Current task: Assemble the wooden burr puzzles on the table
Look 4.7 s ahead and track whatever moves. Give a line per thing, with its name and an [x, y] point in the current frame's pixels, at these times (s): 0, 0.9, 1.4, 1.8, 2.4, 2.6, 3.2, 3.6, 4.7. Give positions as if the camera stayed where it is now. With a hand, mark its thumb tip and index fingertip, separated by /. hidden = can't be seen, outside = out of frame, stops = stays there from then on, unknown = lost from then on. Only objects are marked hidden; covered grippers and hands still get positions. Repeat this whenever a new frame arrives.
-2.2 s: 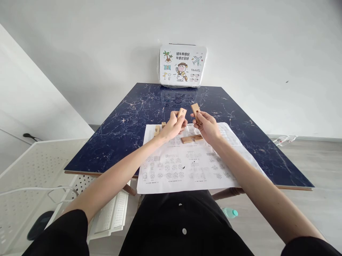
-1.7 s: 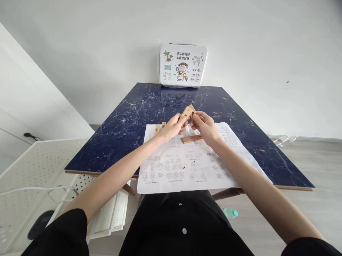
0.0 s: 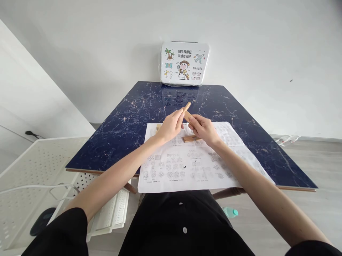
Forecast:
flat wooden puzzle piece with a central slot: [185, 109] [187, 109] [188, 111] [189, 114] [189, 114] [188, 115] [186, 114] [187, 117] [179, 110]
flat notched wooden puzzle piece: [188, 117] [189, 118] [190, 119] [189, 119] [185, 116] [185, 115] [183, 113] [185, 115] [178, 110]
left hand: [184, 115]/[190, 107] [186, 114]/[191, 107] [188, 111]/[193, 113] [191, 112]/[198, 115] [190, 111]/[197, 110] [189, 110]/[196, 109] [187, 107]/[195, 108] [189, 112]/[196, 113] [180, 105]/[189, 103]
right hand: [190, 116]/[188, 123] [188, 116]/[190, 125] [188, 116]/[189, 123] [188, 117]/[188, 122] [189, 117]/[188, 122] [188, 117]/[188, 123] [186, 118]/[186, 125] [184, 120]/[190, 130] [181, 134]/[188, 134]

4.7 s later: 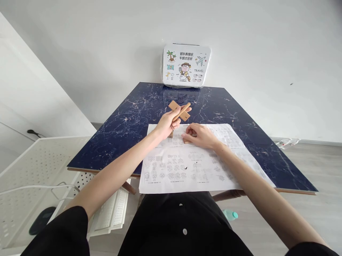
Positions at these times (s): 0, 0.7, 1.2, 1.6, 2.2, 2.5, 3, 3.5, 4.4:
flat wooden puzzle piece with a central slot: [181, 112] [180, 112] [182, 114] [185, 122] [184, 123] [185, 123] [184, 122] [184, 122] [184, 125]
flat notched wooden puzzle piece: [180, 111] [178, 110] [180, 112] [185, 119] [185, 120] stops
flat notched wooden puzzle piece: [192, 134] [196, 122] [202, 111] [195, 115] [196, 118] stops
left hand: [182, 106]/[190, 104] [181, 106]/[189, 105] [183, 109]/[190, 110] [189, 115]/[191, 122] [189, 116]/[192, 122] stops
right hand: [182, 135]/[189, 135] [192, 117]/[193, 123] [203, 109]/[198, 115] [199, 114]/[196, 119] [201, 115]/[197, 121] [201, 116]/[197, 120] [200, 115]/[196, 118] [201, 115]/[195, 118] [200, 118]/[195, 124]

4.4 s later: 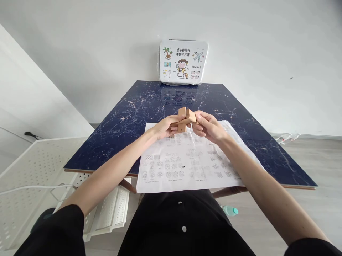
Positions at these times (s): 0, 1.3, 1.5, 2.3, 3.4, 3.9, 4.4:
flat wooden puzzle piece with a central slot: [181, 123] [177, 116] [177, 116] [184, 114] [165, 104] [173, 109] [179, 108]
flat notched wooden puzzle piece: [182, 119] [176, 113] [176, 113] [179, 109] [181, 110] [184, 108] [186, 110]
flat notched wooden puzzle piece: [191, 117] [190, 108] [189, 108] [182, 122] [183, 119] [185, 115] [186, 117]
left hand: [186, 115]/[188, 122] [180, 110]/[185, 115] [180, 110]/[184, 116] [183, 108]/[190, 118] [168, 97]/[172, 106] [173, 99]/[182, 112] [180, 107]/[186, 104]
right hand: [196, 115]/[192, 121] [197, 110]/[188, 105] [196, 111]/[187, 104] [182, 125]/[182, 124] [183, 123]/[183, 124] [187, 116]/[188, 122] [188, 117]/[190, 123]

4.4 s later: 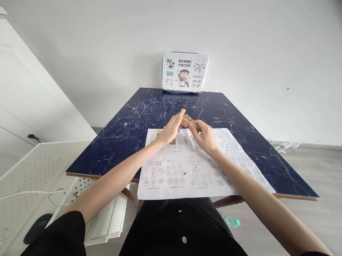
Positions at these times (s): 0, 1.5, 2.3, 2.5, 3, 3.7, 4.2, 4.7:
flat wooden puzzle piece with a central slot: [181, 115] [181, 117] [180, 116] [182, 120] [191, 123] [176, 119] [180, 122] hidden
flat notched wooden puzzle piece: [188, 117] [188, 122] [185, 122] [189, 125] [189, 121] [178, 121] [179, 119] hidden
flat notched wooden puzzle piece: [188, 124] [197, 113] [193, 113] [193, 114] [194, 112] [186, 115] [184, 127] [184, 126]
left hand: [182, 114]/[188, 112] [179, 110]/[189, 114] [178, 110]/[186, 118] [182, 111]/[188, 117] [183, 113]/[184, 120] [174, 117]/[176, 119] [176, 117]/[178, 120] unknown
right hand: [190, 125]/[192, 130] [202, 114]/[197, 120] [193, 120]/[191, 124] [194, 120]/[191, 125] [196, 118]/[192, 122] [193, 120]/[193, 127] [192, 123]/[190, 127] [191, 122]/[189, 126]

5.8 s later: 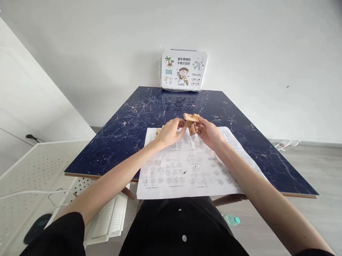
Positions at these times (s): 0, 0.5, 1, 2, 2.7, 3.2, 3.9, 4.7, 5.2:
flat wooden puzzle piece with a central slot: [194, 119] [190, 122] [189, 122] [190, 124] [190, 125] [186, 127] [221, 121] [225, 125] [225, 125]
flat notched wooden puzzle piece: [192, 127] [190, 131] [188, 128] [190, 131] [189, 132] [186, 130] [221, 119] [225, 125] [225, 125]
flat notched wooden puzzle piece: [191, 118] [187, 124] [186, 124] [187, 127] [190, 128] [184, 129] [222, 121] [225, 125] [225, 125]
left hand: [187, 128]/[186, 126] [195, 140]/[190, 129] [194, 136]/[188, 125] [186, 133]/[188, 124] [190, 128]/[190, 126] [192, 139]/[187, 126] [183, 122]/[180, 115] [167, 117]/[166, 121] [176, 131]/[173, 132]
right hand: [197, 117]/[195, 120] [193, 121]/[190, 124] [192, 121]/[189, 124] [192, 122]/[190, 126] [188, 123]/[191, 129] [188, 124]/[193, 131] [211, 115]/[215, 120] [183, 131]/[185, 134] [176, 143]/[173, 136]

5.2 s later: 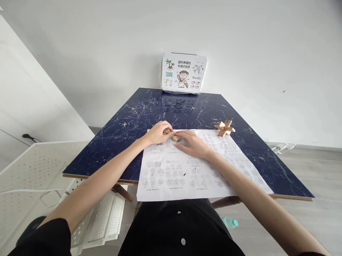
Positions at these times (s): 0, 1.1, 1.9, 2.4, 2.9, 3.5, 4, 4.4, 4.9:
notched square wooden bar: [175, 138] [184, 131] [186, 128] [192, 125] [188, 127] stops
notched square wooden bar: [166, 132] hidden hidden [164, 117] [170, 124] [173, 127] stops
left hand: [176, 133]/[173, 134] [176, 139]/[168, 138] [166, 116]/[164, 119] [165, 114]/[168, 119] [171, 123]/[174, 125] [176, 125]/[174, 128] [177, 126]/[174, 128] [176, 123]/[178, 125] [175, 120]/[179, 127]
right hand: [176, 145]/[173, 137] [183, 129]/[186, 134] [187, 125]/[188, 131] [195, 118]/[194, 126] [189, 124]/[189, 128] stops

